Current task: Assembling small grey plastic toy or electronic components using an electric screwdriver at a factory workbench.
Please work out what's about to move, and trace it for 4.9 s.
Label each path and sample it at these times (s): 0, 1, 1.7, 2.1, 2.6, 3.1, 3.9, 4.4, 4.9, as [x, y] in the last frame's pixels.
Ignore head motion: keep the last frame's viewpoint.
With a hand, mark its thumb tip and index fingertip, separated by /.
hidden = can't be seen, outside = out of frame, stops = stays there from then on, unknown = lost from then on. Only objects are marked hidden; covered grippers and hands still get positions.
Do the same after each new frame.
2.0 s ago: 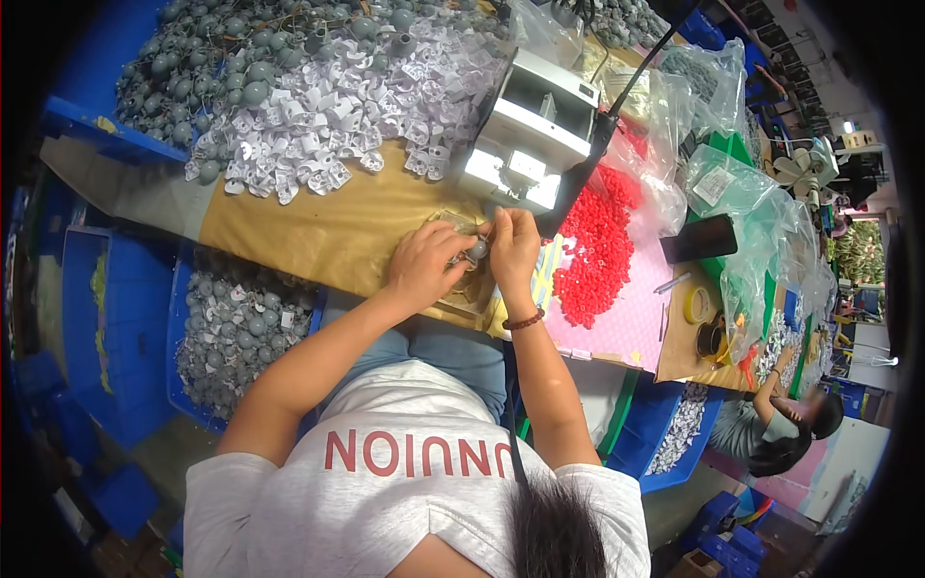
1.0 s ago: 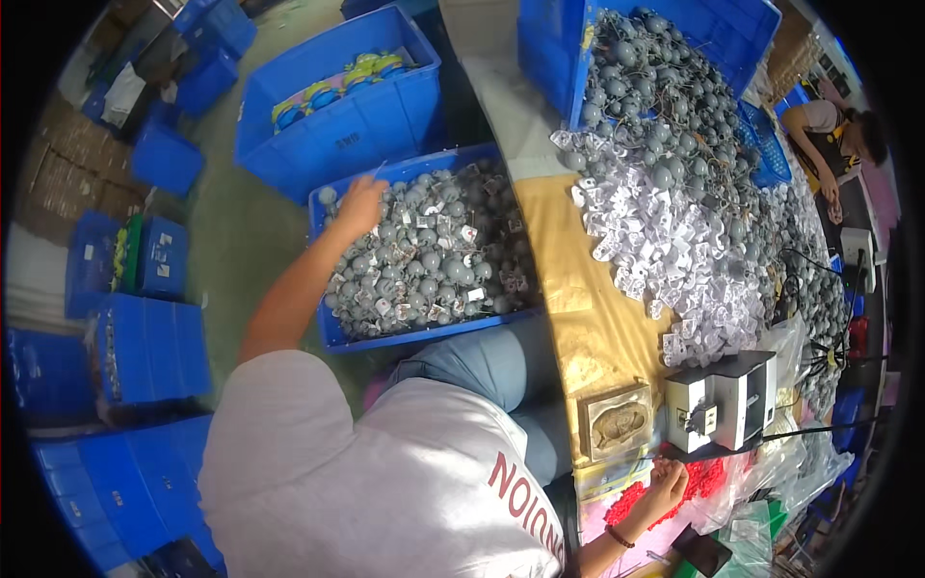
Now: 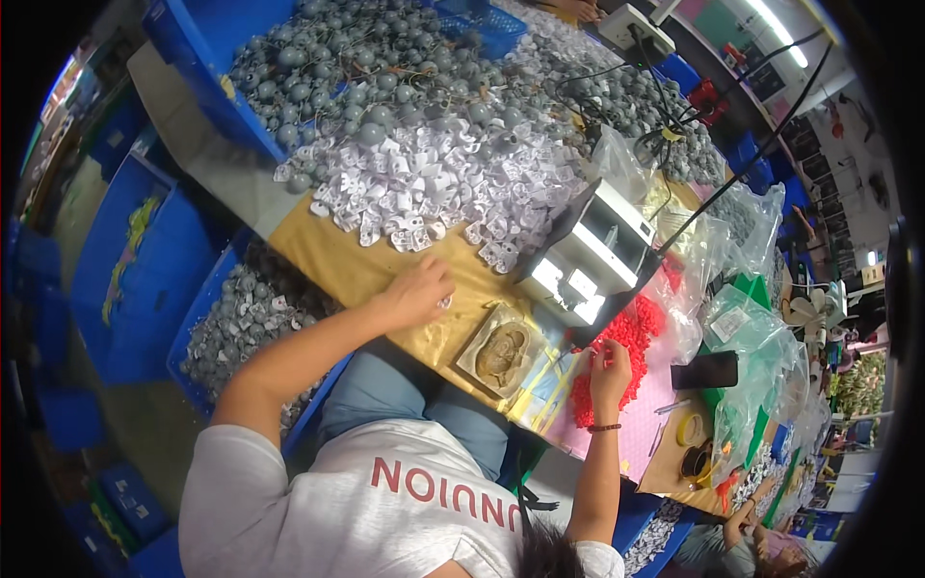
small white plastic housing: [445, 301] [498, 349] [505, 348] [509, 347] [506, 341] [508, 343] [509, 344] [505, 339] [513, 349]
grey plastic ball with wires: hidden [578, 141] [508, 378] [476, 383] [476, 370] [508, 360] [556, 344] [516, 339] [513, 342]
left hand: [445, 303]/[448, 289] [583, 150]/[577, 143] [552, 331]/[554, 337] [491, 361]/[498, 363] [483, 380]/[491, 363] [482, 365]/[506, 347] [483, 361]/[504, 348] [483, 362]/[497, 350] [501, 354]/[515, 334]
right hand: [600, 351]/[604, 345] [500, 364]/[502, 351] [550, 344]/[562, 324] [516, 375]/[515, 367] [511, 368]/[508, 344] [532, 377]/[530, 355] [550, 355]/[552, 341] [506, 346]/[525, 345] [571, 333]/[585, 322]

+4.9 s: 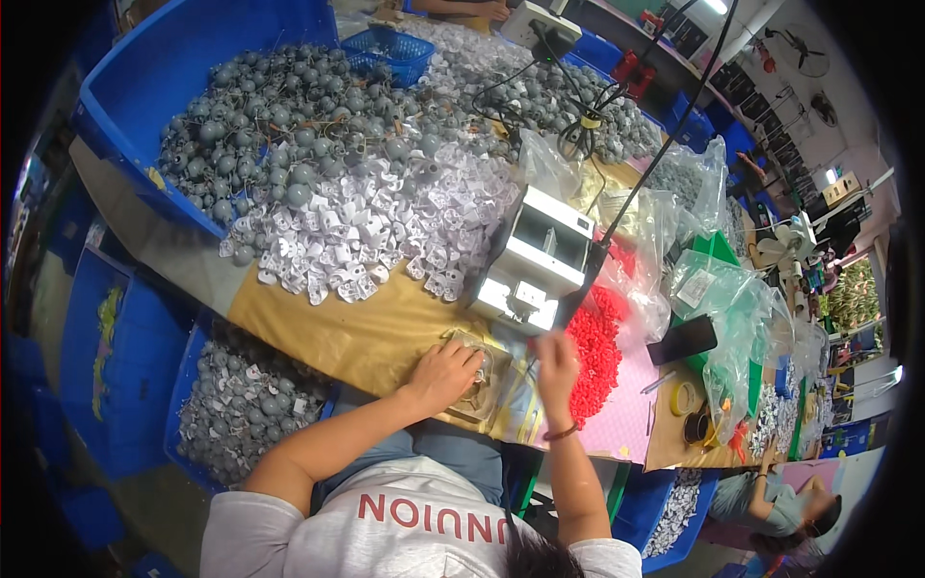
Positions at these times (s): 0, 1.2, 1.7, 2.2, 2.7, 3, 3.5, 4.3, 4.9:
black electric screwdriver: [580, 285] [580, 282] [602, 259] [566, 314] [555, 347] [552, 372] [583, 352] [586, 348] [640, 272]
right hand: [535, 343]/[546, 329] [537, 279]/[565, 251] [560, 249]/[586, 233] [515, 316]/[548, 282] [497, 346]/[523, 321] [495, 362]/[519, 347] [526, 342]/[563, 315] [549, 328]/[591, 299] [606, 240]/[644, 227]

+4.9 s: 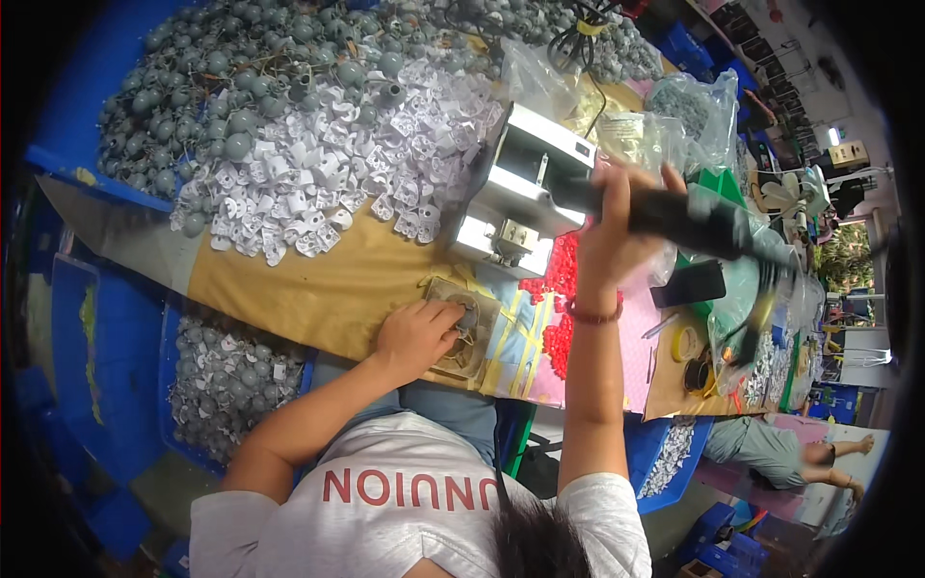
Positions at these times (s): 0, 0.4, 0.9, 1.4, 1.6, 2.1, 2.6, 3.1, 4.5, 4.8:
black electric screwdriver: [655, 214] [585, 273] [569, 234] stops
grey plastic ball with wires: [465, 316] [466, 313] [464, 314] [466, 314] [444, 323] [176, 419] hidden hidden hidden hidden
small white plastic housing: hidden hidden hidden hidden hidden hidden hidden [354, 220] [451, 322] [454, 325]
left hand: [451, 335]/[458, 313] [451, 331]/[457, 310] [450, 332]/[458, 312] [455, 330]/[462, 310] [432, 341]/[431, 315] [186, 417]/[178, 421] [310, 306]/[305, 287] [356, 227]/[352, 208] [421, 142]/[433, 127] [382, 95]/[395, 85]
right hand: [617, 174]/[665, 161] [583, 271]/[594, 262] [478, 289]/[476, 292] [495, 265]/[493, 271] [527, 286]/[537, 276] [559, 288]/[565, 270] [558, 293]/[560, 276] [552, 298]/[554, 294] [457, 339]/[454, 328] [474, 332]/[478, 318]

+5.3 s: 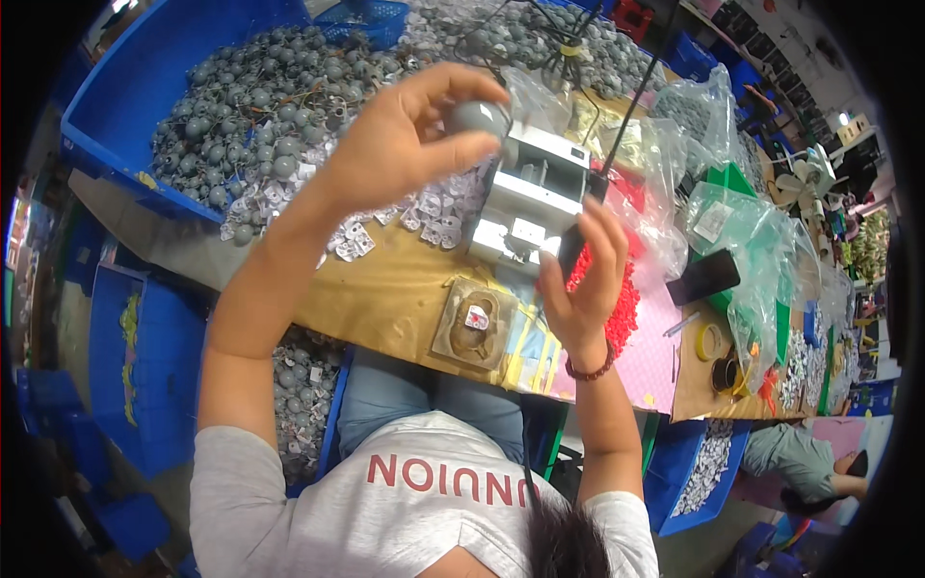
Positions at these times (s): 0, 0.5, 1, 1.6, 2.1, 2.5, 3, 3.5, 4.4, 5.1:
black electric screwdriver: [582, 220] [582, 220] [582, 220] [582, 220] [582, 220] [582, 220] [582, 220] [644, 251] [555, 257] [550, 312]
grey plastic ball with wires: [478, 123] [449, 351] [457, 350] [544, 319] [536, 306] [488, 310] [486, 308] [489, 309] [486, 310] hidden
left hand: [484, 152]/[495, 105] [459, 361]/[461, 336] [465, 364]/[469, 344] [461, 344]/[479, 320] [459, 341]/[478, 322] [461, 342]/[472, 327] [475, 325]/[485, 305] stops
right hand: [534, 254]/[566, 215] [496, 336]/[492, 323] [486, 340]/[480, 320] [529, 335]/[528, 312] [522, 318]/[532, 301] [487, 321]/[495, 298] [533, 283]/[550, 261] [606, 231]/[647, 216] [504, 260]/[531, 227] [497, 314]/[498, 290]

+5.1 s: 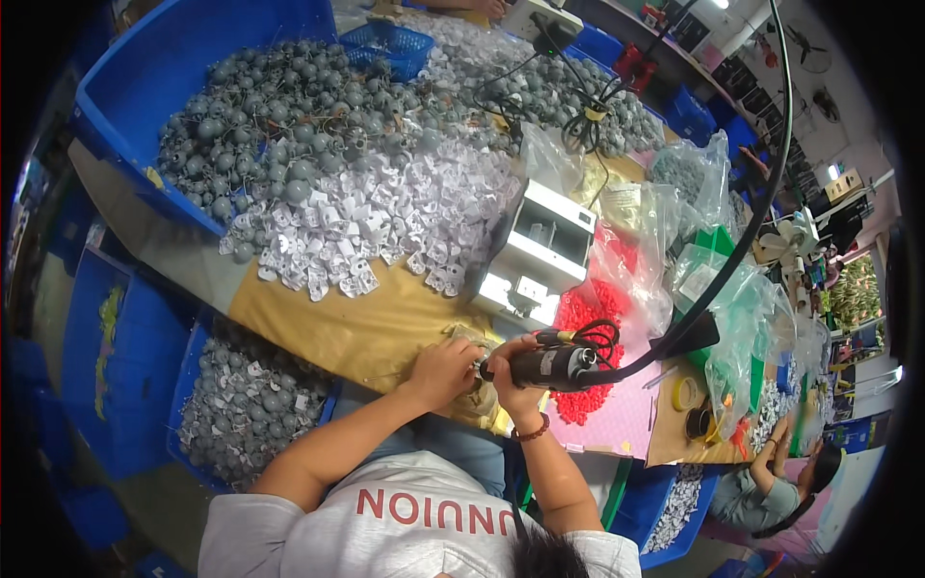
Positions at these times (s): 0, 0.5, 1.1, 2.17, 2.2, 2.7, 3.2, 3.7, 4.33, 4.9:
black electric screwdriver: [546, 367] [534, 366] [591, 314] [576, 294] stops
grey plastic ball with wires: hidden hidden [486, 362] [485, 357] [484, 358] [491, 351] [427, 392] hidden hidden hidden
left hand: [473, 372]/[476, 357] [470, 371]/[479, 357] [473, 373]/[482, 354] [476, 371]/[484, 353] [476, 371]/[484, 353] [479, 367]/[485, 349] [419, 399]/[418, 374] [291, 378]/[286, 360] [377, 290]/[382, 279] [409, 352]/[407, 340]
right hand: [496, 366]/[499, 343] [485, 359]/[491, 353] [579, 328]/[594, 318] [509, 319]/[507, 326] [510, 319]/[508, 325] [522, 313]/[516, 321] [551, 354]/[554, 348] [562, 368]/[563, 364] [563, 377]/[558, 373] [560, 374]/[559, 375]

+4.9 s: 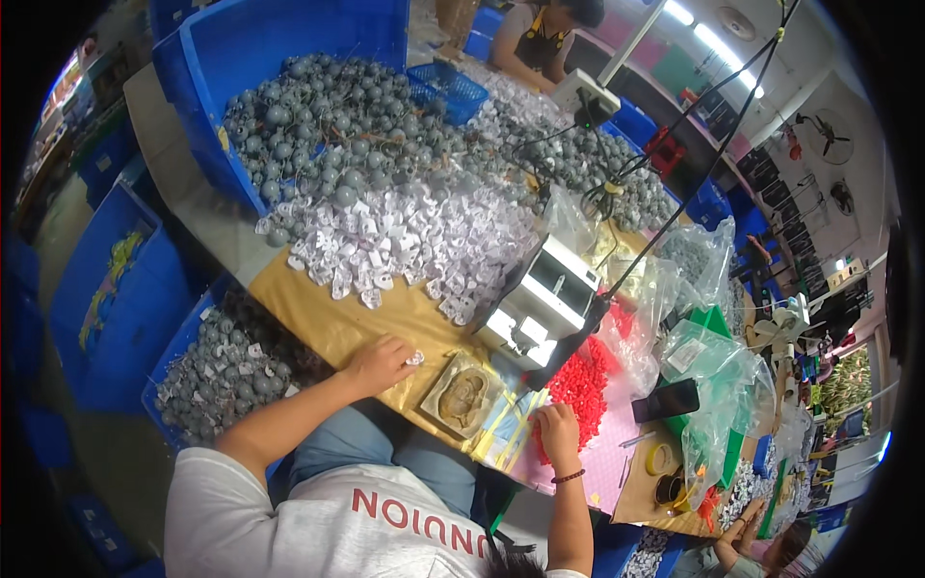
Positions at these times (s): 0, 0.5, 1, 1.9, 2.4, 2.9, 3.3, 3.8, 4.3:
small white plastic housing: [415, 358] [471, 397] [459, 401] [462, 394] [464, 389] stops
grey plastic ball with wires: hidden hidden hidden [472, 154] [434, 241] [437, 250] [434, 283] [397, 301] [372, 343]
tangled bunch of grey wired balls: hidden hidden hidden hidden [471, 232] [476, 258] [471, 274] [452, 282] [451, 267]
left hand: [409, 367]/[409, 356] [459, 400]/[474, 387] [463, 189]/[479, 182] [471, 150]/[474, 146] [444, 236]/[441, 236] [444, 252]/[448, 244] [433, 276]/[440, 270] [400, 303]/[405, 293] [375, 352]/[384, 333]
right hand: [543, 417]/[542, 418] [543, 420]/[542, 417] [544, 421]/[540, 413] [467, 405]/[470, 397] [464, 402]/[469, 392] [485, 393]/[492, 382] [479, 384]/[481, 376] [466, 339]/[468, 329] [463, 272]/[471, 265]

